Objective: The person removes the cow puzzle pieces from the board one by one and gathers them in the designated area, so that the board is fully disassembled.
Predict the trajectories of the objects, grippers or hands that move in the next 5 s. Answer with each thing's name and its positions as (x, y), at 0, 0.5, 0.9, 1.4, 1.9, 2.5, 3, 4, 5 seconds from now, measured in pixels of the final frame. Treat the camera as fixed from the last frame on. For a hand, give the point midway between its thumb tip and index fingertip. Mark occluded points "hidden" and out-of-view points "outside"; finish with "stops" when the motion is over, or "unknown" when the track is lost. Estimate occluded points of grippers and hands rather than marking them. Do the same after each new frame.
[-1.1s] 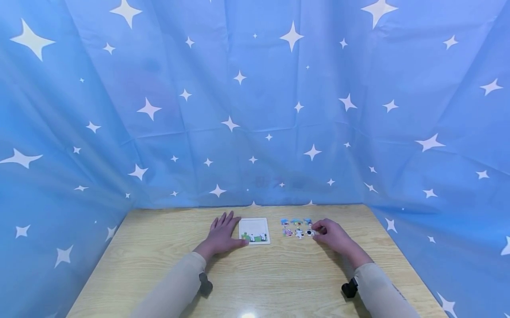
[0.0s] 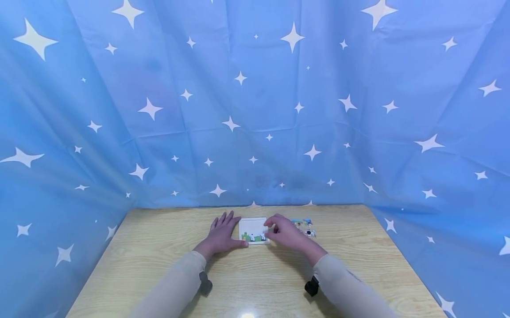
green grass corner puzzle piece: (246, 237) (246, 237) (246, 237) (246, 237) (246, 238) (246, 237) (246, 236) (255, 237) (275, 240)
right hand: (271, 231) (252, 235) (251, 236) (251, 238) (252, 239) (252, 239) (252, 238) (261, 237) (282, 241)

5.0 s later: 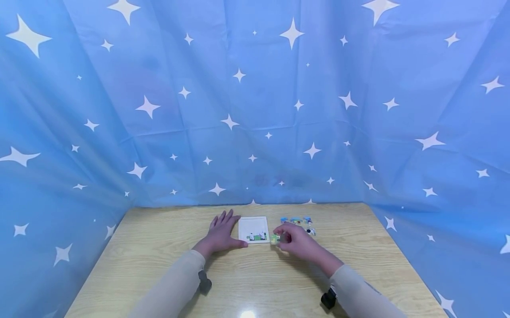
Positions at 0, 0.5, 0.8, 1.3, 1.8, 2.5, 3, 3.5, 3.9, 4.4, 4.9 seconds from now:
green grass corner puzzle piece: (275, 238) (282, 241) (285, 241) (288, 242) (288, 243) (289, 243) (289, 242) (287, 240) hidden hidden hidden
right hand: (281, 240) (288, 240) (292, 241) (294, 242) (295, 244) (295, 243) (295, 244) (287, 240) (271, 237) (258, 236) (258, 238)

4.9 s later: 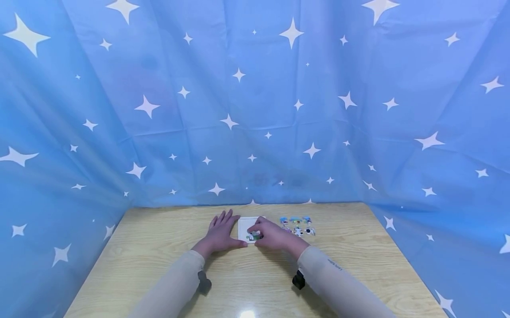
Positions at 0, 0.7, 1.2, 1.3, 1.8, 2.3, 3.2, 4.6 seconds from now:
green and white edge puzzle piece: (253, 238) (253, 237) (253, 236) (253, 236) (254, 236) (256, 236) (274, 238) (295, 239)
right hand: (257, 238) (258, 239) (257, 239) (257, 239) (257, 239) (259, 238) (278, 241) (300, 240)

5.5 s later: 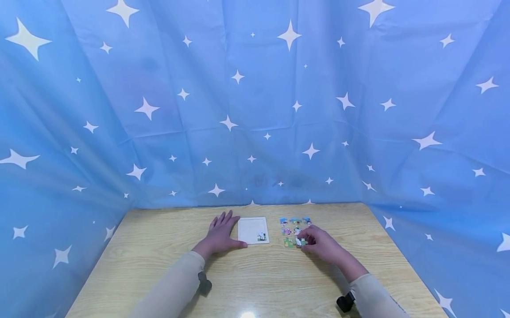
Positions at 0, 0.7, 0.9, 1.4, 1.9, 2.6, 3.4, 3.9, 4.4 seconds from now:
right hand: (306, 244) (305, 244) (305, 245) (306, 244) (300, 237) (274, 235) (265, 237) stops

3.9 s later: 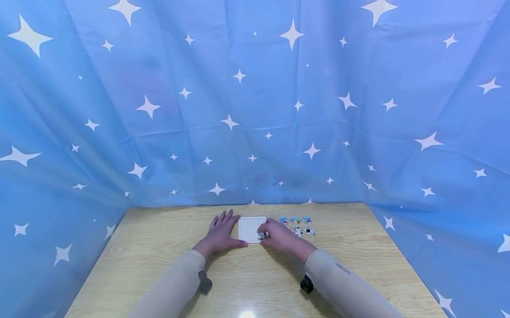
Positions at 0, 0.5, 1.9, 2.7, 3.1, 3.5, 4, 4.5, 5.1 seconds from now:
cow-patterned corner puzzle piece: (262, 236) (262, 236) (264, 233) (274, 236) (280, 237) (285, 237) (294, 237) (301, 238) (309, 240)
right hand: (265, 239) (265, 240) (267, 236) (277, 240) (284, 239) (289, 241) (297, 240) (304, 240) (312, 242)

